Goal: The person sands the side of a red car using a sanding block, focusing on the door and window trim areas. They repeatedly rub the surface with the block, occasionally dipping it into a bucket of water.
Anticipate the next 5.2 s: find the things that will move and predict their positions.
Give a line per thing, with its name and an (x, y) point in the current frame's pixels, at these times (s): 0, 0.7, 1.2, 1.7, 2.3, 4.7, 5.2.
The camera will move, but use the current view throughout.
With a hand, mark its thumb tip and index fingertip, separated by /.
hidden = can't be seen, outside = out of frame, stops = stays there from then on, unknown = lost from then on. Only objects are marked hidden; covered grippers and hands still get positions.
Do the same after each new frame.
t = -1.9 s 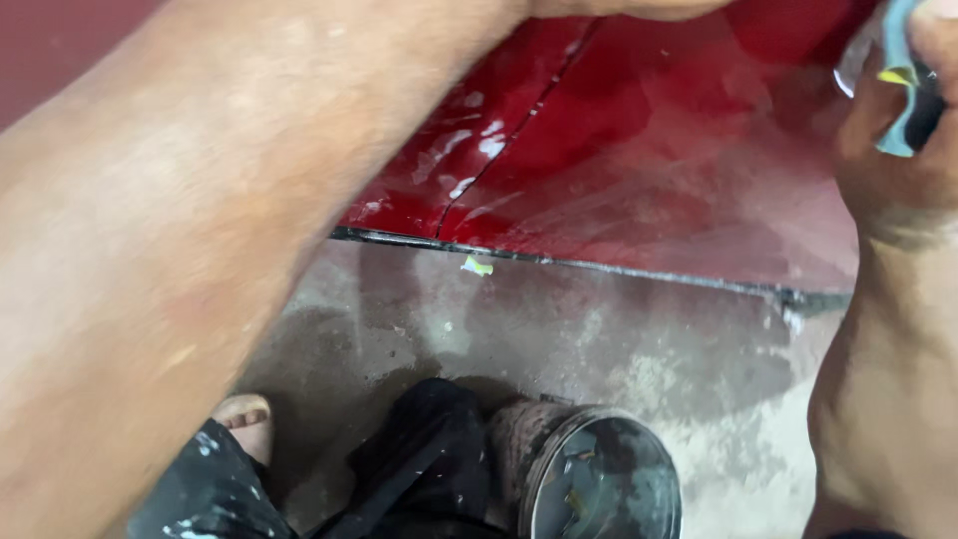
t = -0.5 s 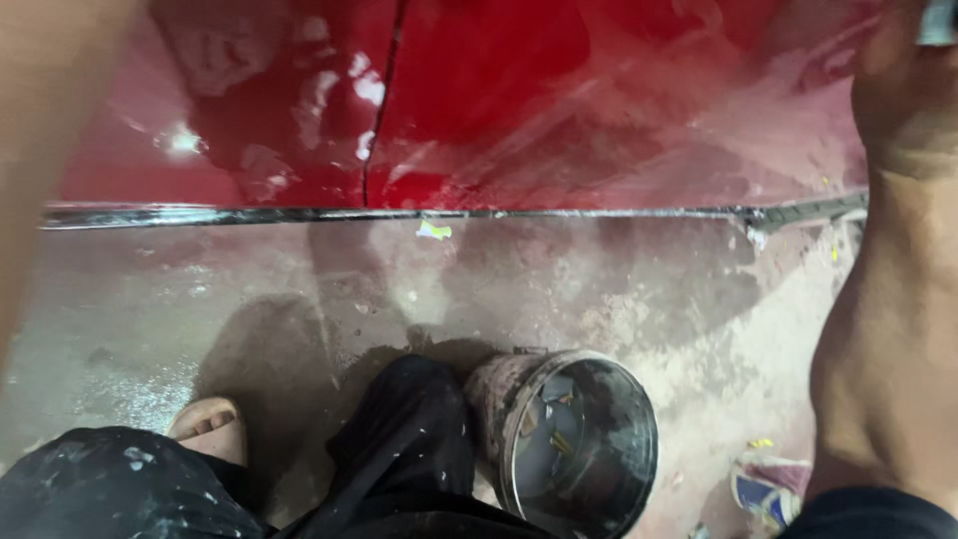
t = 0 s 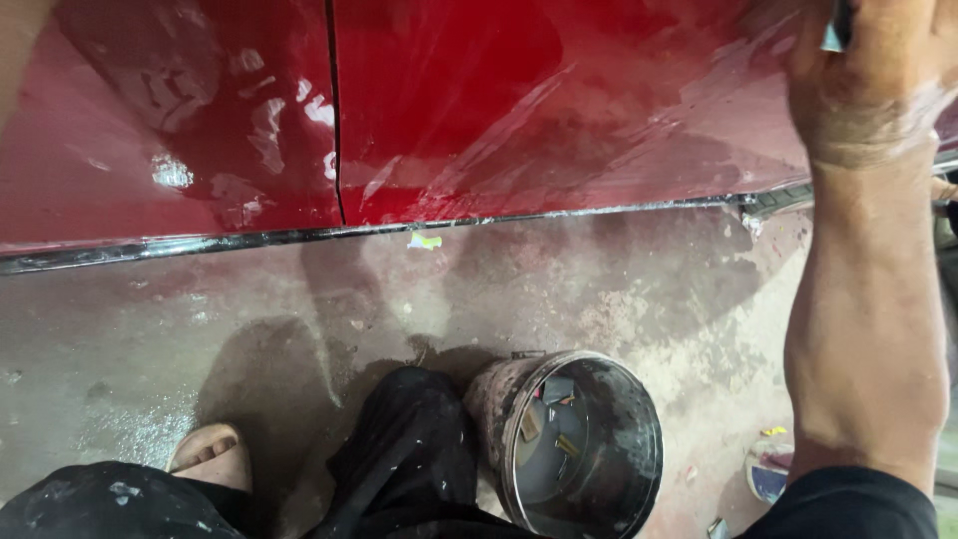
gray and yellow sanding block: (838, 25) outside outside outside outside hidden (707, 293)
right hand: (843, 31)/(828, 12) outside outside outside outside (524, 402)/(520, 401) (683, 307)/(691, 294)

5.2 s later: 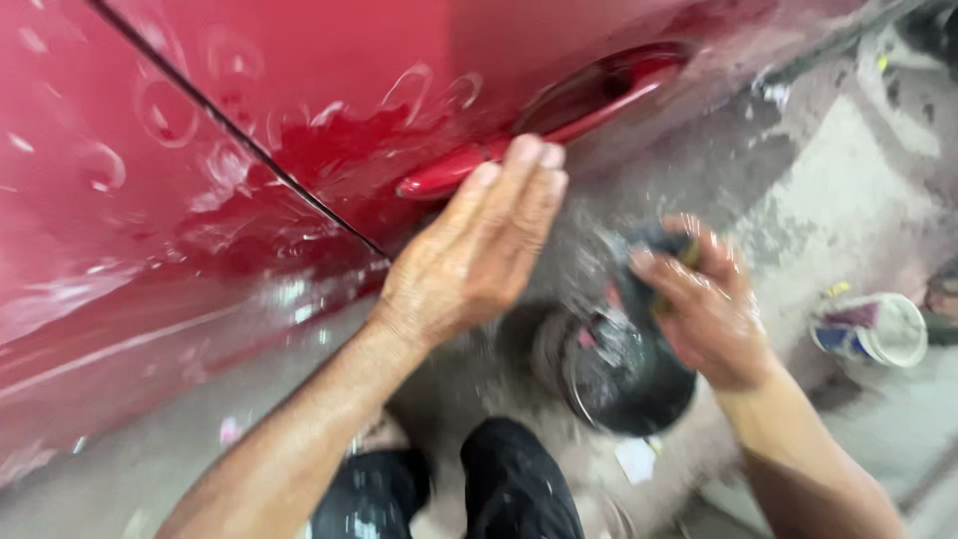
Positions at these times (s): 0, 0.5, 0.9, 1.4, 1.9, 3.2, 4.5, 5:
gray and yellow sanding block: (659, 262) (697, 302) (594, 236) (598, 226) (636, 209) (607, 193) (549, 209) (537, 230)
left hand: (528, 228)/(553, 161) (504, 220)/(527, 152) (420, 302)/(456, 239) (391, 291)/(442, 220) (387, 303)/(431, 229) outside outside outside
right hand: (644, 277)/(648, 265) (653, 263)/(672, 251) (573, 215)/(591, 222) (571, 210)/(592, 225) (597, 211)/(613, 227) (593, 173)/(591, 192) (558, 195)/(558, 201) (537, 203)/(535, 213)

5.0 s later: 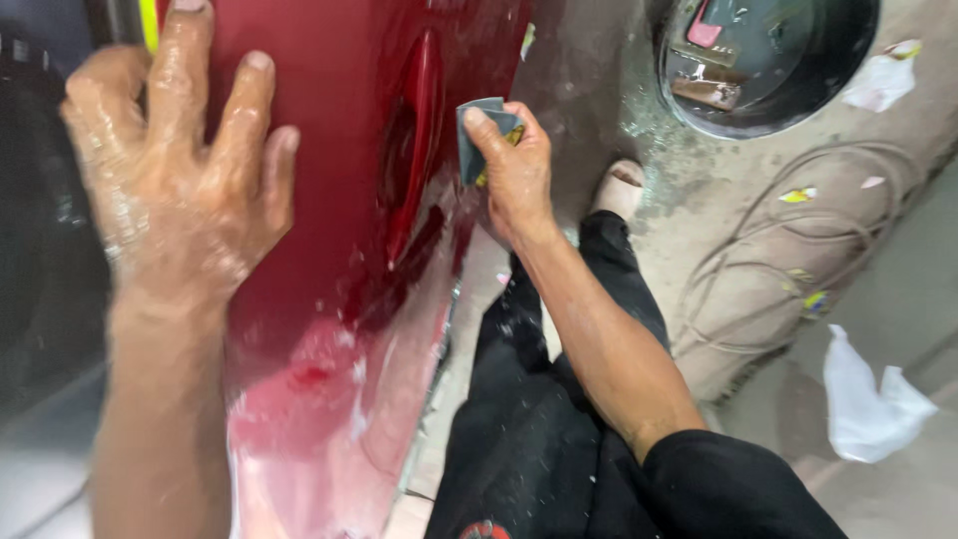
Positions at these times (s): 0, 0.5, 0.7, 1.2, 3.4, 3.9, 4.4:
gray and yellow sanding block: (485, 136) (446, 75) (475, 97) (446, 139) (442, 142) (453, 148) (428, 235)
left hand: (247, 140)/(233, 76) (273, 124)/(223, 9) (268, 130)/(208, 22) (227, 179)/(167, 73) unknown
right hand: (467, 122)/(475, 123) (434, 78)/(440, 84) (441, 92)/(441, 93) (425, 131)/(426, 130) (425, 148)/(424, 144) (427, 166)/(431, 163) (399, 229)/(417, 213)

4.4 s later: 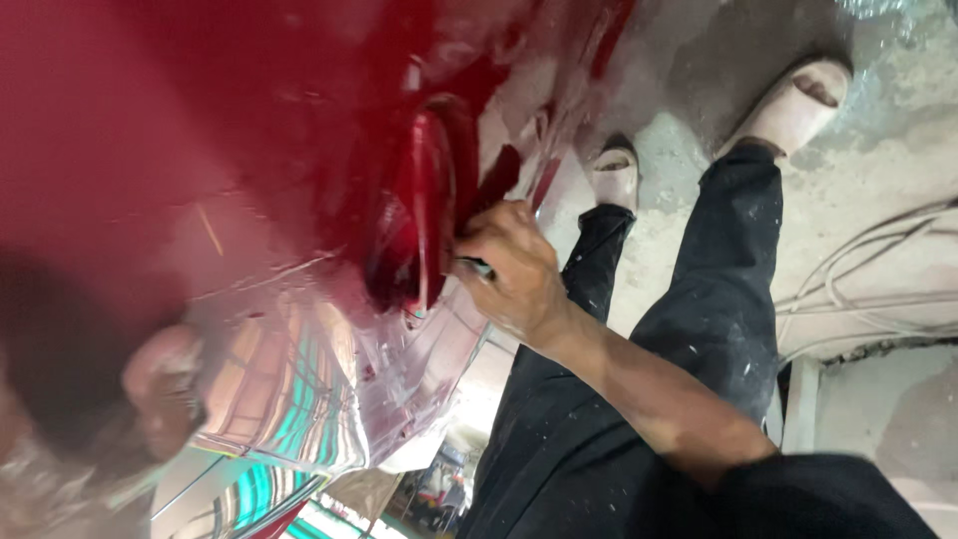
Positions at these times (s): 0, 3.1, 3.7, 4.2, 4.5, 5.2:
gray and yellow sanding block: (472, 265) (692, 225) (719, 238) (310, 252) (312, 303) (290, 298)
right hand: (437, 251)/(459, 238) (680, 235)/(697, 226) (681, 248)/(714, 221) (281, 252)/(300, 230) (258, 291)/(284, 279) (275, 288)/(289, 271)

